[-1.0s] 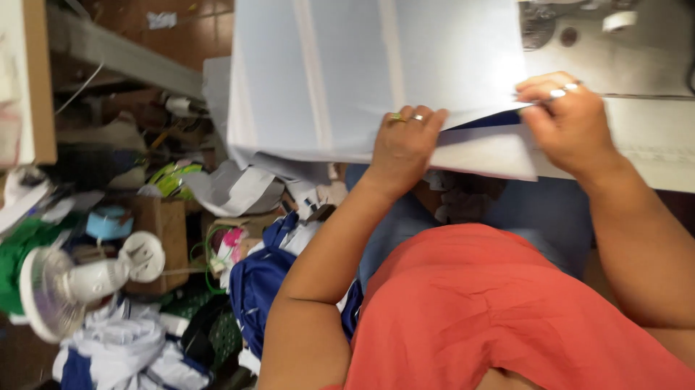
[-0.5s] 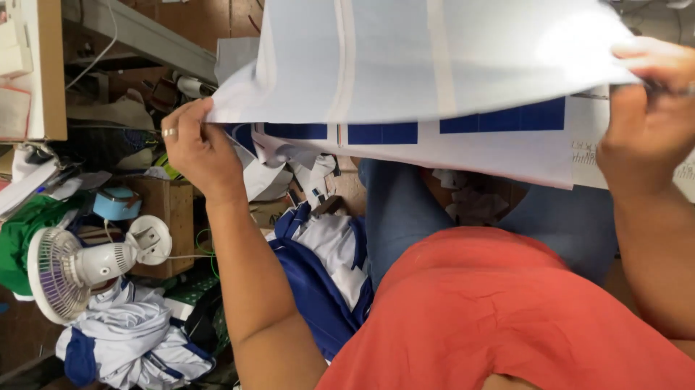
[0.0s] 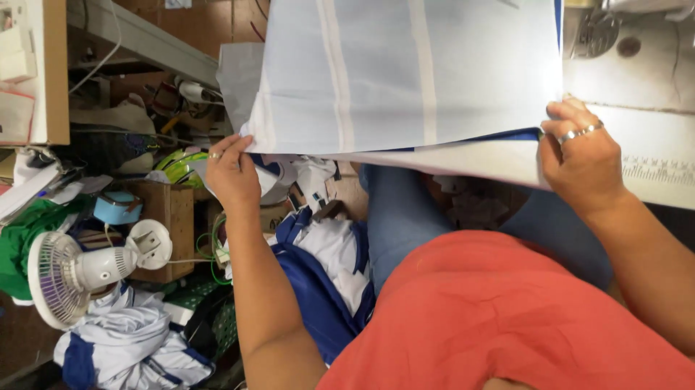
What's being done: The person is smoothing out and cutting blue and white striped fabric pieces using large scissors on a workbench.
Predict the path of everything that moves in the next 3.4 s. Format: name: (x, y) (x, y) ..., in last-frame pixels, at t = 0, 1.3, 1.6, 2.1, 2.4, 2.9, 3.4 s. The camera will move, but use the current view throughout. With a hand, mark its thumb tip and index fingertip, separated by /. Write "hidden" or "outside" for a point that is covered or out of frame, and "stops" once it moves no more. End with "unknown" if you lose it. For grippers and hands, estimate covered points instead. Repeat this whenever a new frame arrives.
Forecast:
light blue fabric panel with white stripes: (407, 60) (436, 31) (436, 30) (438, 26) (438, 24) (434, 12) (434, 10)
left hand: (237, 149)/(249, 138) outside outside outside outside outside outside
right hand: (551, 129)/(545, 127) (561, 136)/(561, 129) (561, 134)/(559, 126) (558, 138)/(557, 130) (559, 138)/(557, 129) (550, 143)/(548, 133) (533, 153)/(540, 137)

